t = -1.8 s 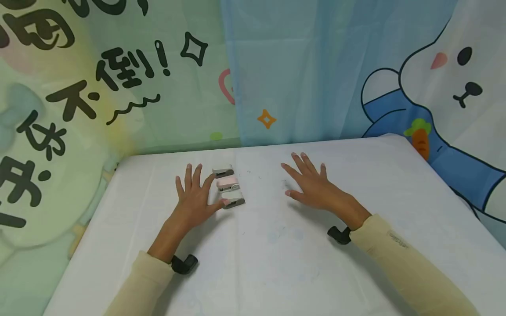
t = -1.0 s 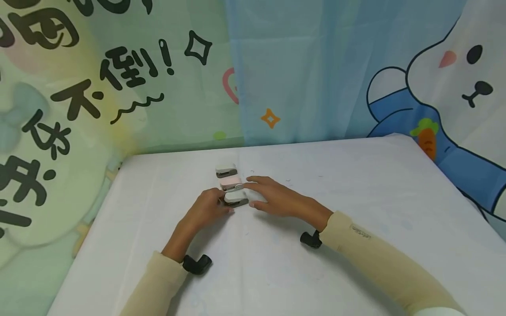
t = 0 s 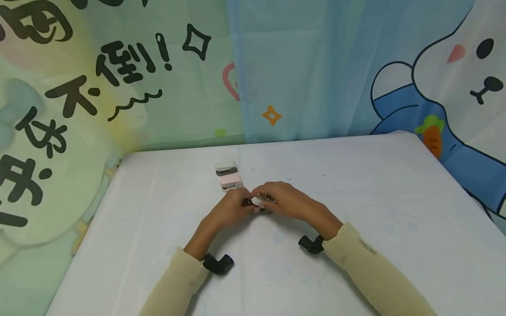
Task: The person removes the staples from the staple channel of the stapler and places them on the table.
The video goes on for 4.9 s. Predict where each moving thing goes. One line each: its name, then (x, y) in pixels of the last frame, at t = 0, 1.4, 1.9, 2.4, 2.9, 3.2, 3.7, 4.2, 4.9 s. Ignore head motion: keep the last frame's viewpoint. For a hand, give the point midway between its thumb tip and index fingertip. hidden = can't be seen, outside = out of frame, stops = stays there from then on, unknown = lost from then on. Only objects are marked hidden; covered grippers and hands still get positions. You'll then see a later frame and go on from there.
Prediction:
white and gray mini stapler: (257, 202) (267, 209) (258, 211) (257, 211) (260, 212) (265, 212) (270, 210) stops
small strip of staples: hidden hidden hidden hidden hidden (263, 200) (277, 177) (276, 172) (282, 173)
right hand: (266, 199) (281, 202) (272, 211) (272, 210) (273, 207) (276, 200) (289, 176) (288, 170) (294, 173)

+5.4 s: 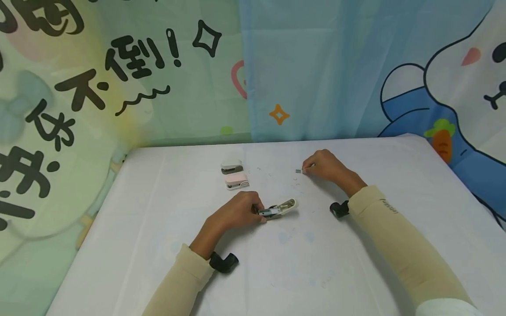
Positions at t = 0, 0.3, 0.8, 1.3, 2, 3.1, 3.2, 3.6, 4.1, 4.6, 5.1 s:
white and gray mini stapler: (277, 210) (278, 210) (278, 209) (282, 204) (320, 188) (343, 173) stops
left hand: (274, 215) (274, 215) (274, 215) (279, 213) (311, 198) (338, 181) (338, 180) (335, 180) (311, 173) (263, 166) (241, 178)
right hand: (312, 171) (308, 175) (293, 204) (301, 201) (334, 187) (363, 168) (363, 169) (351, 167) (307, 160) (267, 171) (237, 176)

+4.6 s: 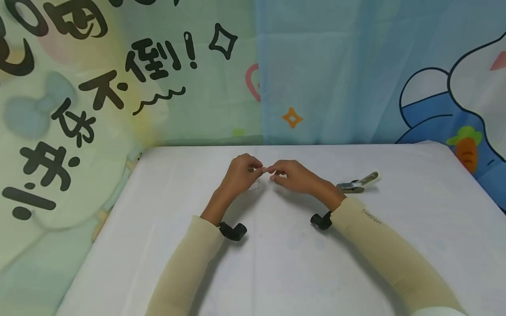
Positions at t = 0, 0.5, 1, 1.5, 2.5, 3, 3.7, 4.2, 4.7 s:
pink mini stapler: (253, 185) (240, 184) (244, 184) (256, 192) (268, 195) (270, 195) (275, 196) (278, 198) (283, 203)
left hand: (274, 169) (252, 181) (253, 187) (263, 193) (273, 201) (274, 202) (274, 201) (273, 201) (280, 205)
right hand: (279, 174) (249, 178) (251, 181) (262, 191) (272, 195) (276, 194) (290, 189) (301, 193) (306, 198)

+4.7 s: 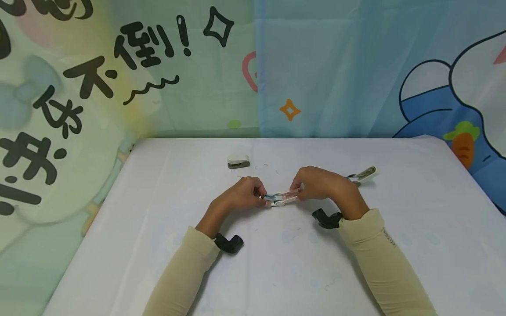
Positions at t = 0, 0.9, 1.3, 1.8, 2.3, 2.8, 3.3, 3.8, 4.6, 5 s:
pink mini stapler: (280, 198) (269, 200) (270, 201) (270, 202) (280, 199) (282, 197) stops
small strip of staples: hidden hidden hidden hidden (273, 183) (299, 174) (305, 176) (309, 175) stops
right hand: (303, 193) (282, 197) (281, 197) (279, 197) (287, 182) (311, 172) (316, 175) (321, 174) (322, 169) (303, 180)

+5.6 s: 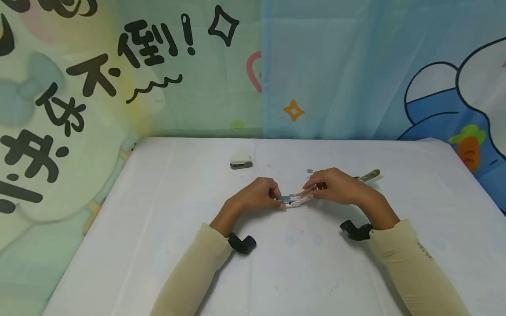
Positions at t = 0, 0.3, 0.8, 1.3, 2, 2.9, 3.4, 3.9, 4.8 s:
pink mini stapler: (296, 199) (314, 199) (338, 200) (359, 199) (358, 198) (363, 198) stops
white and gray mini stapler: (241, 162) (241, 162) (241, 162) (241, 162) (241, 162) (241, 162) (238, 162) (240, 158) (254, 174)
left hand: (290, 202) (306, 203) (328, 204) (346, 201) (350, 197) (268, 153) (250, 159) (251, 162) (262, 178)
right hand: (315, 192) (333, 194) (356, 193) (376, 190) (363, 172) (272, 155) (257, 153) (250, 158) (264, 173)

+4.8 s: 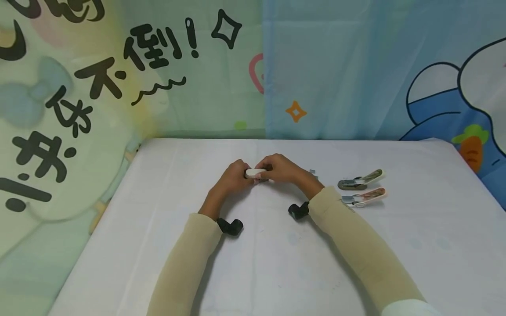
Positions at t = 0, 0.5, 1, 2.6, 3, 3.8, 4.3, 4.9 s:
white and gray mini stapler: (256, 174) (264, 181) (277, 189) (286, 192) (276, 194) (273, 195) stops
left hand: (264, 178) (272, 185) (282, 192) (284, 196) stops
right hand: (266, 173) (274, 181) (284, 190) (301, 184) (288, 192) stops

